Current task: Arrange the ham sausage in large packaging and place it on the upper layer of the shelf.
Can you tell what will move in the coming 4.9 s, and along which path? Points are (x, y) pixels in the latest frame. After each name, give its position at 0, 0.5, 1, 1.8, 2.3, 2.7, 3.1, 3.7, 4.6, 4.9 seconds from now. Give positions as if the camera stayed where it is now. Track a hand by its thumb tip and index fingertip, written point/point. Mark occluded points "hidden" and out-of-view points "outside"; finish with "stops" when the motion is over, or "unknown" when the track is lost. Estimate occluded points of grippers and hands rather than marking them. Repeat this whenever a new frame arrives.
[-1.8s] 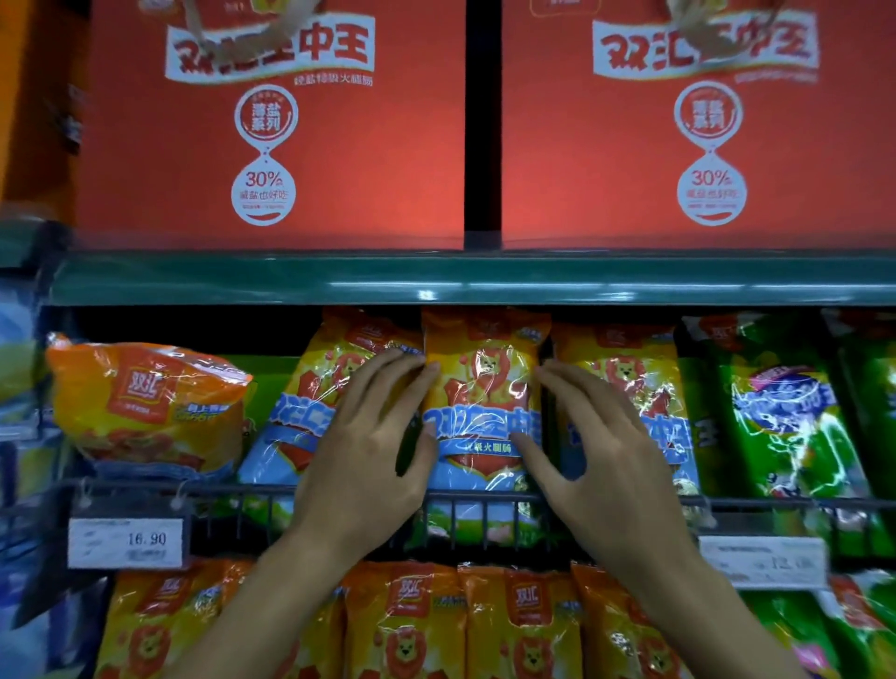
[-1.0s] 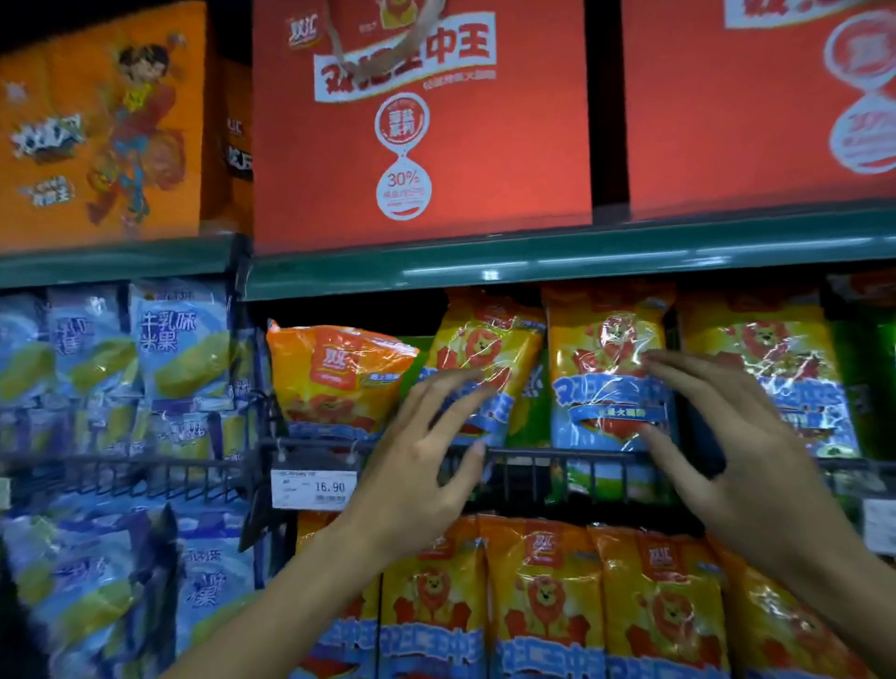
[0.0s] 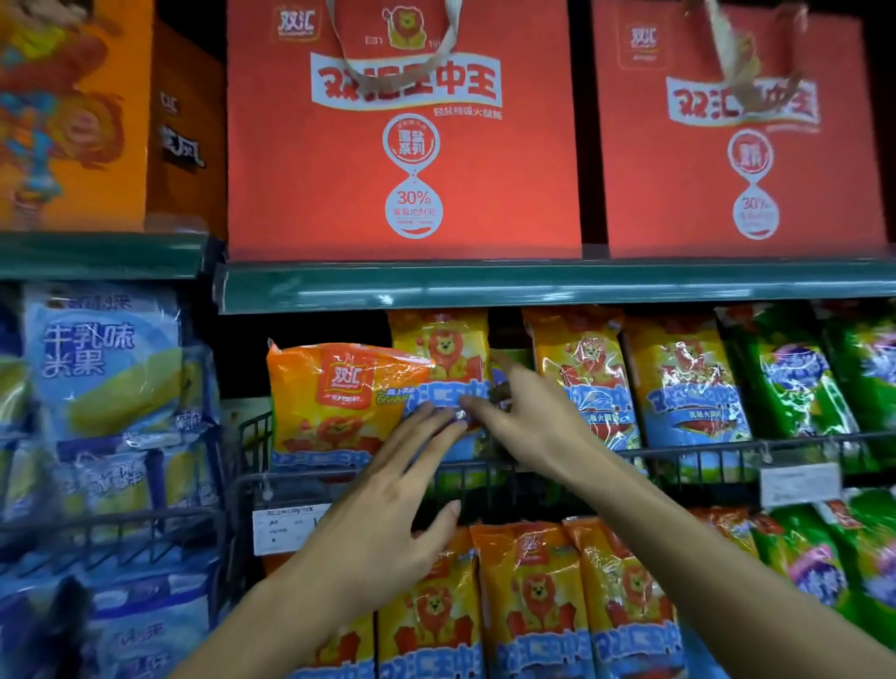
yellow and blue ham sausage pack: (340, 410) (340, 410) (340, 410) (340, 410) (344, 414) (345, 385) (352, 395) (324, 400) (319, 405) (304, 404)
yellow and blue ham sausage pack: (447, 385) (468, 393) (472, 391) (483, 399) stops
left hand: (471, 494)/(471, 409) (488, 485)/(485, 405) (489, 498)/(481, 416) (356, 529)/(370, 479) (303, 459)/(293, 404) (303, 415)/(304, 395) (305, 395)/(306, 366) (283, 392)/(300, 378) (294, 421)/(285, 347) (286, 414)/(269, 342)
right hand: (458, 395)/(478, 364) (487, 402)/(508, 381) (497, 435)/(501, 369) (501, 444)/(503, 391) (354, 451)/(386, 429) (375, 409)/(379, 376) (380, 381)/(392, 401) (358, 379)/(378, 330) (339, 430)/(369, 358) (329, 412)/(354, 342)

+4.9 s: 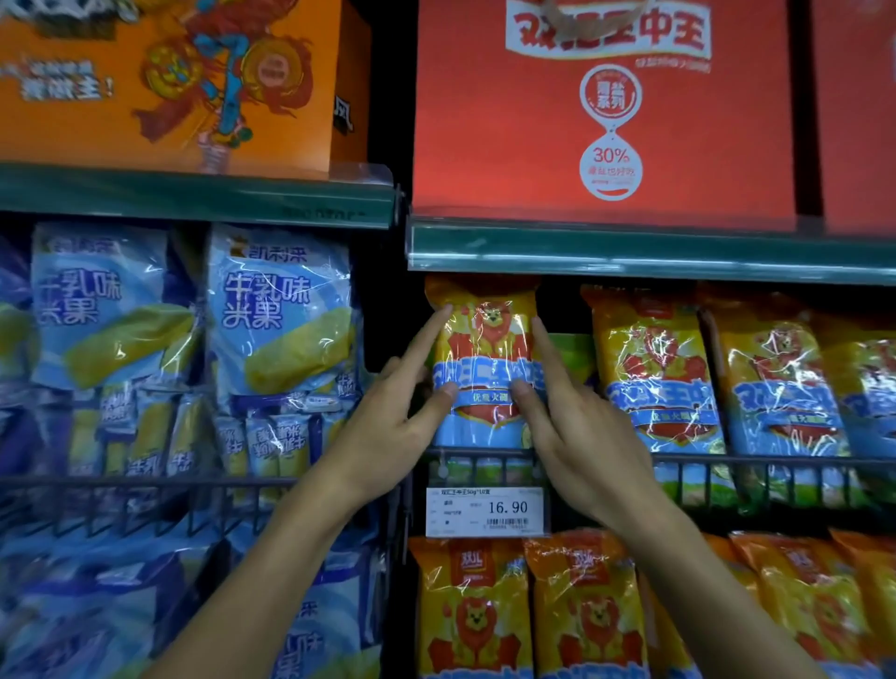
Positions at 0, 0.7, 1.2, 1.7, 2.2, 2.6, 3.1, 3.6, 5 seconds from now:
yellow and blue ham sausage pack: (658, 389) (658, 389) (658, 389) (658, 389) (658, 389) (653, 388) (628, 375) (596, 390) (574, 383)
left hand: (465, 384)/(453, 304) (442, 385)/(445, 316) (461, 404)/(458, 330) (451, 408)/(440, 338) (552, 416)/(559, 359) (637, 399)/(617, 354) (609, 379)/(577, 325) (560, 382)/(541, 311) (751, 396)/(715, 327)
right hand: (514, 385)/(539, 311) (500, 398)/(525, 321) (476, 405)/(495, 320) (501, 401)/(513, 325) (703, 403)/(721, 334) (676, 416)/(717, 350) (674, 404)/(692, 335) (637, 409)/(658, 329) (824, 425)/(829, 372)

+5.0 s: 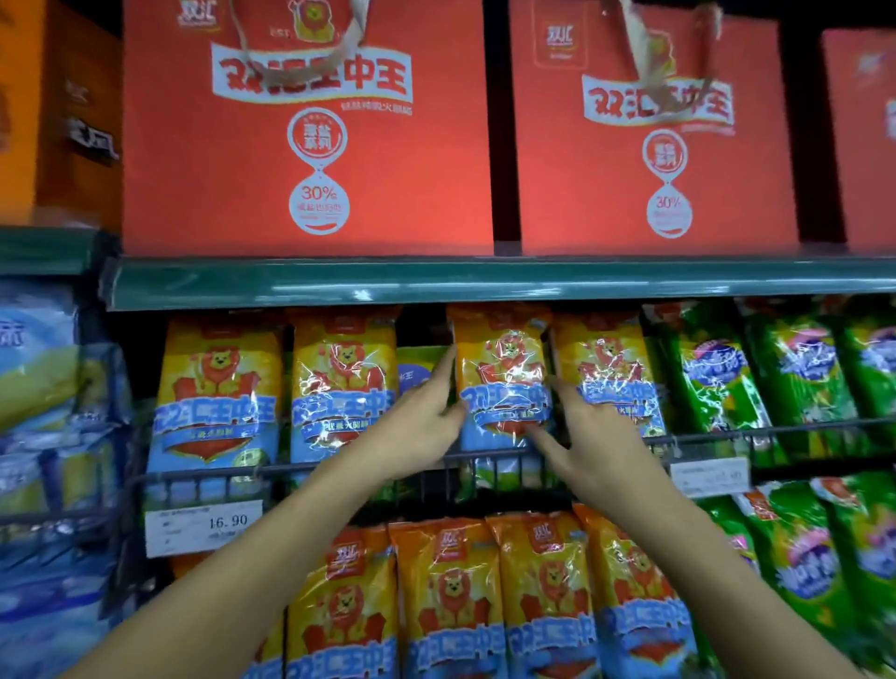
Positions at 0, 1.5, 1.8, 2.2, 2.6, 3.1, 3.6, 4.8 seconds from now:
yellow and blue ham sausage pack: (503, 393) (461, 400) (461, 394) (464, 396) (449, 393) stops
yellow and blue ham sausage pack: (612, 385) (612, 385) (612, 385) (612, 385) (612, 385) (605, 383) (576, 384) (578, 393)
left hand: (470, 399)/(454, 338) (439, 417)/(442, 356) (448, 422)/(445, 355) (440, 416)/(432, 349) (558, 395)/(550, 353) (595, 389)/(568, 327) (563, 394)/(524, 331) (553, 407)/(539, 349)
right hand: (521, 421)/(545, 372) (484, 416)/(495, 351) (481, 422)/(480, 364) (500, 435)/(493, 377) (657, 404)/(655, 356) (649, 395)/(660, 340) (619, 386)/(622, 332) (600, 395)/(603, 329)

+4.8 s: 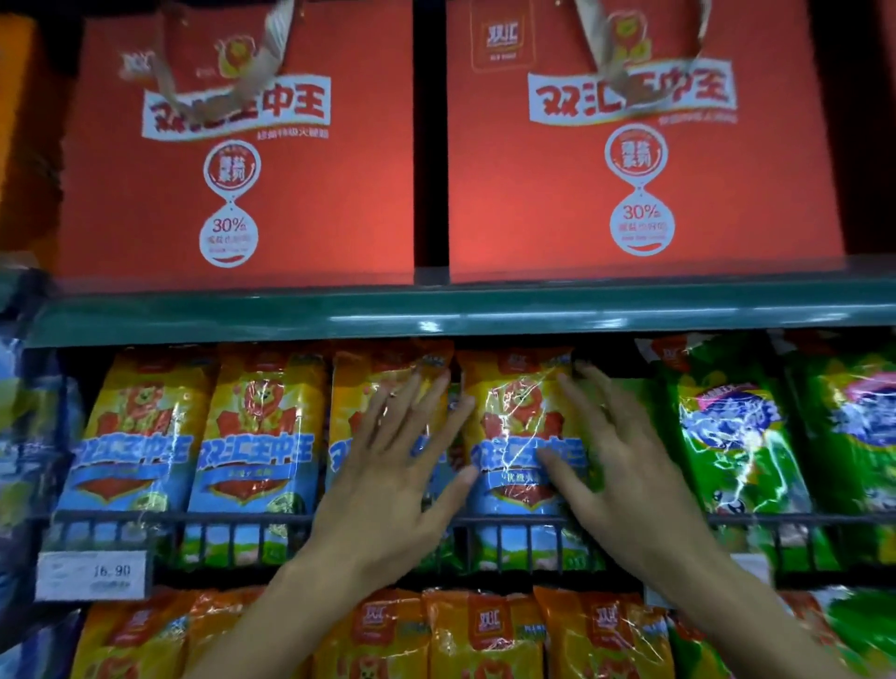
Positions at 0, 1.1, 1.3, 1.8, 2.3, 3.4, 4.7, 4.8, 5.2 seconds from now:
green corn sausage pack: (731, 441) (731, 441) (731, 441) (732, 440) (687, 421) (661, 437) (638, 426) stops
left hand: (476, 466)/(471, 392) (489, 460)/(497, 408) (589, 470)/(590, 427) (723, 474)/(725, 388) (664, 438)/(681, 376) (644, 459)/(644, 406) (811, 470)/(821, 432) (834, 456)/(858, 413) (851, 434)/(803, 371)
right hand: (535, 455)/(553, 369) (552, 460)/(543, 393) (724, 436)/(705, 376) (779, 471)/(779, 404) (746, 447)/(761, 371) (724, 476)/(718, 397) outside outside outside

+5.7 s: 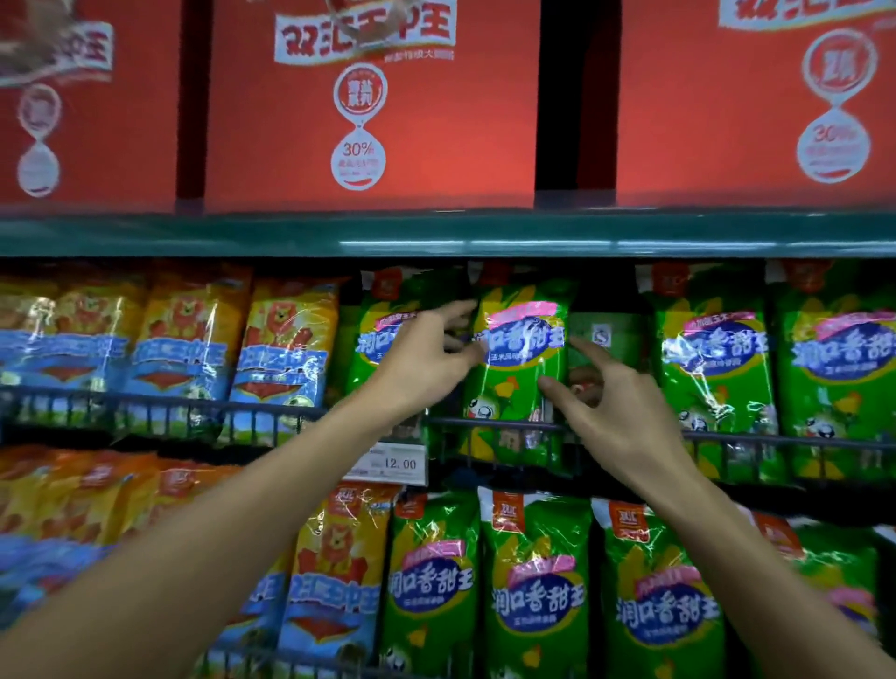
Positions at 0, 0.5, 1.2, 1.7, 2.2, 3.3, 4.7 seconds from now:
green corn sausage pack: (518, 361) (504, 364) (499, 359) (498, 366) (499, 366) (504, 356) (504, 356)
green corn sausage pack: (714, 367) (714, 367) (714, 367) (714, 367) (714, 367) (714, 367) (632, 364)
left hand: (487, 341)/(474, 294) (486, 366)/(488, 303) (472, 375)/(487, 314) (477, 385)/(499, 329) (476, 384)/(494, 322) (634, 361)/(636, 312) (586, 389)/(614, 329)
right hand: (537, 377)/(569, 323) (518, 384)/(555, 320) (507, 388)/(522, 310) (507, 387)/(515, 320) (505, 382)/(516, 321) (746, 383)/(780, 334) (675, 382)/(687, 345)

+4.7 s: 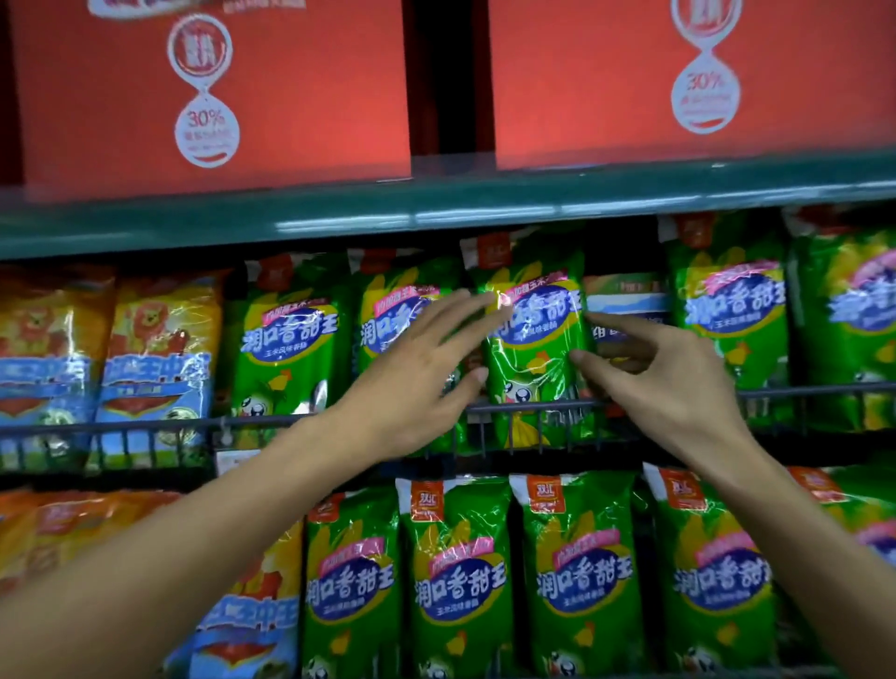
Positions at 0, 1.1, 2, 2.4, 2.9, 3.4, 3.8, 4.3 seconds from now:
green corn sausage pack: (732, 319) (732, 319) (732, 319) (732, 319) (732, 319) (727, 324) (703, 319) (655, 327)
left hand: (485, 367)/(509, 302) (496, 368)/(456, 283) (476, 371)/(484, 304) (476, 371)/(483, 308) (490, 357)/(491, 302) (701, 329)/(664, 286) (667, 310)/(652, 288) (633, 322)/(587, 294)
right hand: (571, 351)/(585, 312) (588, 350)/(616, 285) (569, 346)/(588, 308) (573, 350)/(594, 308) (687, 343)/(690, 286) (782, 358)/(809, 347) (759, 355)/(753, 318) (702, 334)/(713, 277)

